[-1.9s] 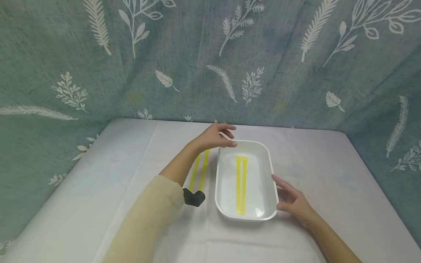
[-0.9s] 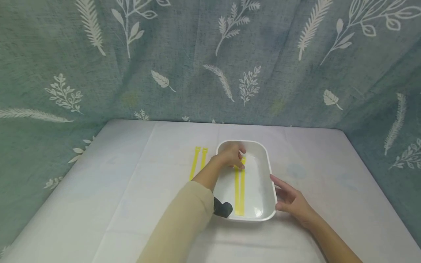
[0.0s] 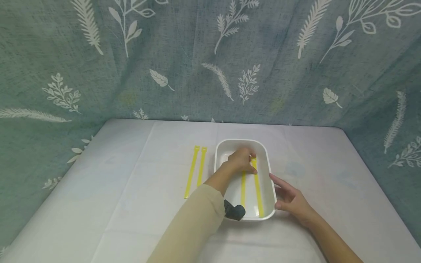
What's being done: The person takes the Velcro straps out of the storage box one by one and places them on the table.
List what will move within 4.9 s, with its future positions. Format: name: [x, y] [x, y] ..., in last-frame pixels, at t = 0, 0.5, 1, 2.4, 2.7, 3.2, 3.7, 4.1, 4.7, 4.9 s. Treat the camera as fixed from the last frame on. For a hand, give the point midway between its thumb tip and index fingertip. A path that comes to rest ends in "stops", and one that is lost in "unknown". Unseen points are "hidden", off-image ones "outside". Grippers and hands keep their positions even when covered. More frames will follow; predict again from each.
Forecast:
yellow Velcro strap: [258, 187] [257, 187] [257, 187] [262, 174] [261, 166] [258, 157] [246, 152] [229, 148] [206, 146] [198, 149]
left hand: [247, 164] [244, 162] [248, 165] [258, 148] [257, 144] [253, 139] [241, 134] [224, 131] [201, 130] [193, 132]

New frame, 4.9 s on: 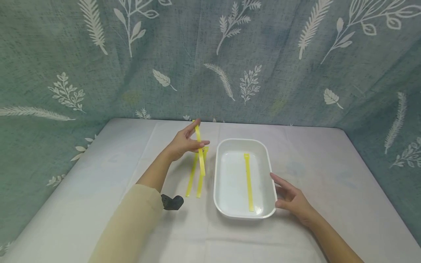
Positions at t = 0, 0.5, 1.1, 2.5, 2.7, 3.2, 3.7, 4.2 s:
yellow Velcro strap: [200, 148] [184, 158] [181, 164] [182, 169] stops
left hand: [195, 132] [181, 143] [179, 151] [179, 162] [180, 162] [183, 157] [198, 149] [211, 138]

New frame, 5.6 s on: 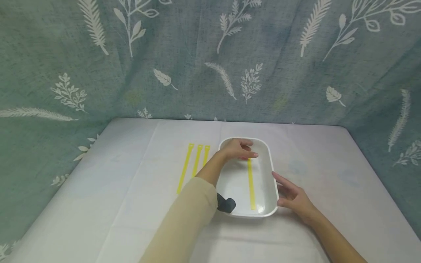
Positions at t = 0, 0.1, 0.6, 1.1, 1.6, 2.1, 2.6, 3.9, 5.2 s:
yellow Velcro strap: [251, 181] [251, 181] [250, 184] [250, 184] [250, 183] [244, 178] [248, 176] [229, 154] [181, 161]
left hand: [247, 150] [247, 151] [241, 161] [241, 164] [243, 163] [250, 160] [250, 160] [226, 136] [177, 140]

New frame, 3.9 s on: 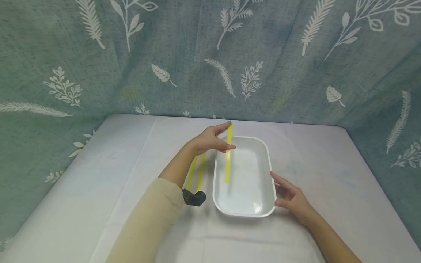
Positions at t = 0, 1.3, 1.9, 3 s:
yellow Velcro strap: [228, 153] [178, 160] [168, 162] [172, 165]
left hand: [224, 135] [175, 138] [166, 146] [169, 155]

